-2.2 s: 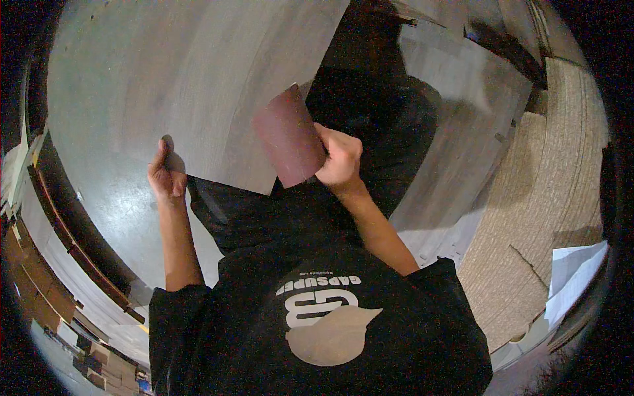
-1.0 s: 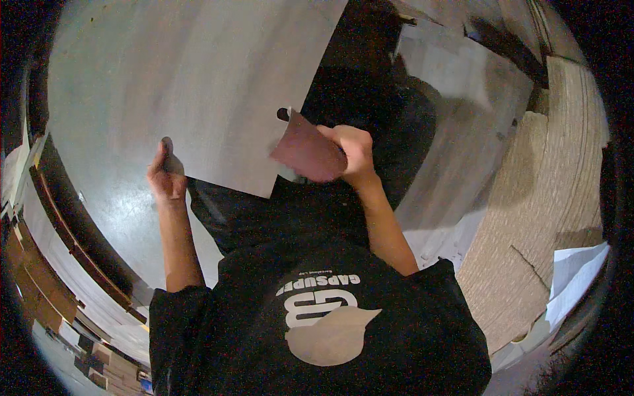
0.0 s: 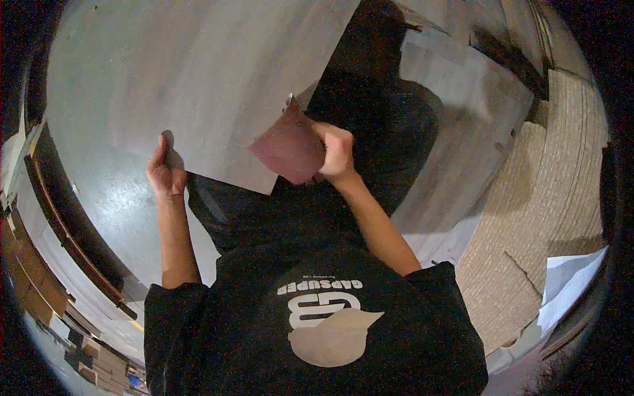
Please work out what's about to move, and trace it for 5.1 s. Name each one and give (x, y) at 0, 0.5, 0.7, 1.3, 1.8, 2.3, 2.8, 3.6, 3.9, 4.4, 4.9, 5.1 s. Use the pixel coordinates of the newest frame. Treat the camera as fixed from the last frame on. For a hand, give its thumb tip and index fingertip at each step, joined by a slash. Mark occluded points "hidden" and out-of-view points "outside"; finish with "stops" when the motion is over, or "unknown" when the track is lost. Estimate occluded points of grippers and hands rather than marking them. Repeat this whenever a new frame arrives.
maroon sandpaper sheet: (290, 145) (320, 160) (307, 146) (295, 146) (326, 153) (300, 140) (288, 134) (314, 146) (309, 139) (299, 148) (312, 146) (309, 151)
right hand: (305, 142)/(309, 122) (333, 150)/(329, 134) (314, 151)/(316, 124) (311, 154)/(312, 138) (339, 151)/(336, 137) (308, 147)/(313, 119) (309, 135)/(311, 114) (325, 149)/(325, 127) (315, 137)/(318, 119) (314, 143)/(316, 125) (317, 147)/(322, 124) (313, 150)/(318, 127)

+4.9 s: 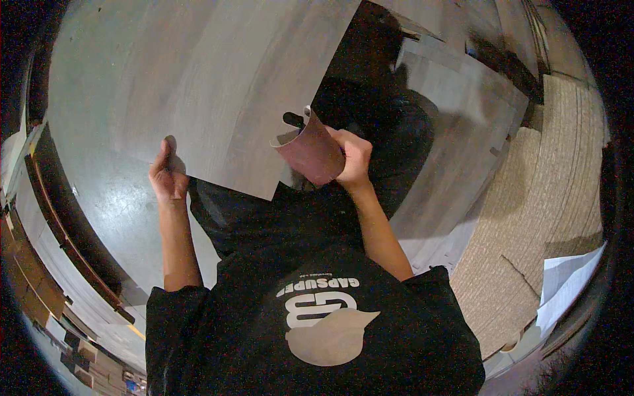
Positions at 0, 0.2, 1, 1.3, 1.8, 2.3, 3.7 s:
maroon sandpaper sheet: (311, 151) (309, 156) (314, 159) (334, 167) (306, 144) (286, 151) (301, 151)
right hand: (317, 152)/(321, 130) (313, 156)/(318, 133) (315, 158)/(318, 151) (342, 163)/(342, 150) (334, 137)/(326, 116) (324, 147)/(304, 126) (345, 140)/(331, 130)

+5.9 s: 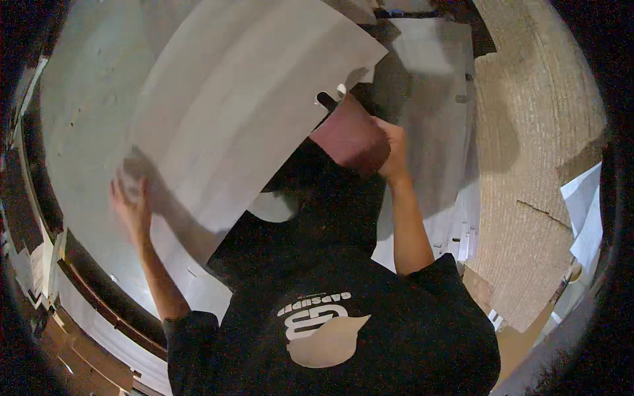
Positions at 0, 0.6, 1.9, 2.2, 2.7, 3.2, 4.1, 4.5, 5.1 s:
maroon sandpaper sheet: (351, 136) (330, 135) (364, 87) (339, 96) (329, 106) (300, 104) (288, 103) (296, 83) (325, 79)
grey wood-grain notched panel: (238, 117) (237, 129) (243, 135) hidden hidden hidden (239, 140) stops
left hand: (142, 185)/(118, 176) (318, 35)/outside (310, 32)/outside unknown
right hand: (361, 138)/(362, 120) (343, 139)/(343, 120) (363, 111)/(374, 105) (333, 119)/(354, 92) (350, 130)/(347, 122) (347, 140)/(332, 123) (336, 133)/(330, 122) (353, 131)/(338, 109) (354, 130)/(332, 113)

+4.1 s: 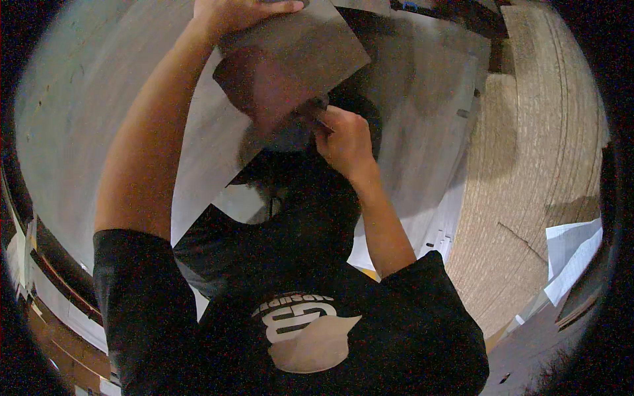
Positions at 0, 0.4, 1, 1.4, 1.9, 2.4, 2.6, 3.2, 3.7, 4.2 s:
maroon sandpaper sheet: (267, 89) (279, 68) (316, 67) (267, 106) (260, 102) (288, 141) (340, 128) (274, 95) (305, 88) (271, 106)
grey wood-grain notched panel: (205, 134) (205, 132) (204, 128) (194, 123) (190, 122) (195, 115) hidden hidden hidden hidden
left hand: (308, 7)/outside (302, 6)/outside (299, 6)/outside (291, 3)/outside outside outside unknown
right hand: (319, 130)/(314, 116) (340, 132)/(327, 105) (342, 131)/(319, 108) (317, 155)/(320, 139) (309, 144)/(307, 139) (348, 179)/(339, 175) (379, 200)/(368, 194) (320, 155)/(303, 127) (303, 149)/(292, 110) (290, 153)/(285, 143)

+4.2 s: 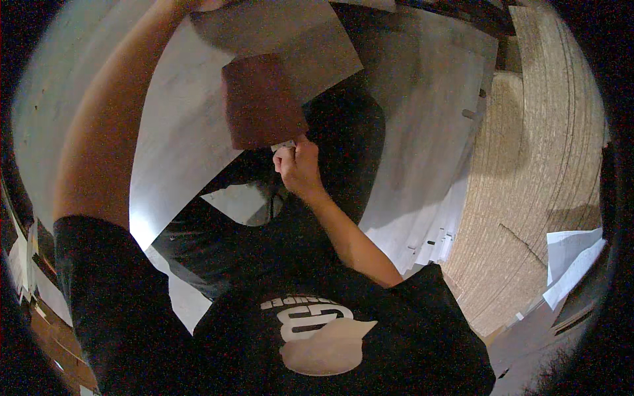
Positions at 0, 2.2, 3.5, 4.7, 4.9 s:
maroon sandpaper sheet: (263, 102) (369, 24) (418, 37) (593, 159) hidden
grey wood-grain notched panel: hidden (180, 146) (194, 70) (196, 93) (137, 137)
right hand: (283, 149)/(277, 140) (309, 71)/(333, 58) (376, 81)/(362, 89) (541, 210)/(511, 187) (559, 215)/(528, 164)

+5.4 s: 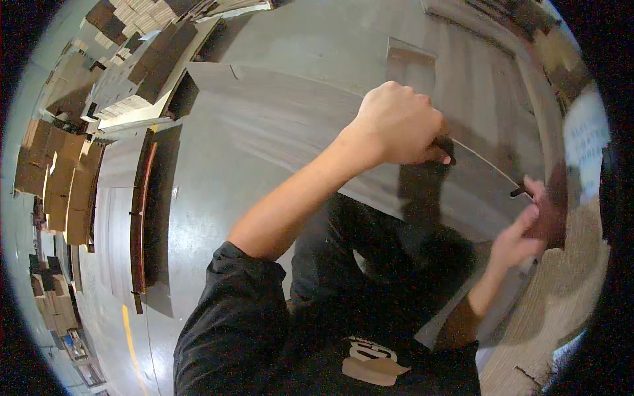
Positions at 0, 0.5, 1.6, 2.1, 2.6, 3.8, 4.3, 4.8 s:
maroon sandpaper sheet: (570, 173) (468, 127) hidden hidden (508, 356) (355, 191) (161, 69) outside
grey wood-grain notched panel: (357, 158) (388, 182) (541, 294) (544, 326) (526, 308) stops
grey wood-grain notched panel: (466, 104) (466, 104) (466, 104) (452, 114) (453, 117) (427, 122) (428, 118) (396, 125)
left hand: (439, 163)/(423, 139) (327, 142)/(325, 128) (524, 205)/(533, 179) (416, 146)/(408, 141) (394, 138)/(390, 139) (239, 221)/(245, 211) (246, 192)/(284, 184) (280, 161)/(305, 158)
right hand: (531, 201)/(534, 180) (502, 203)/(504, 167) unknown

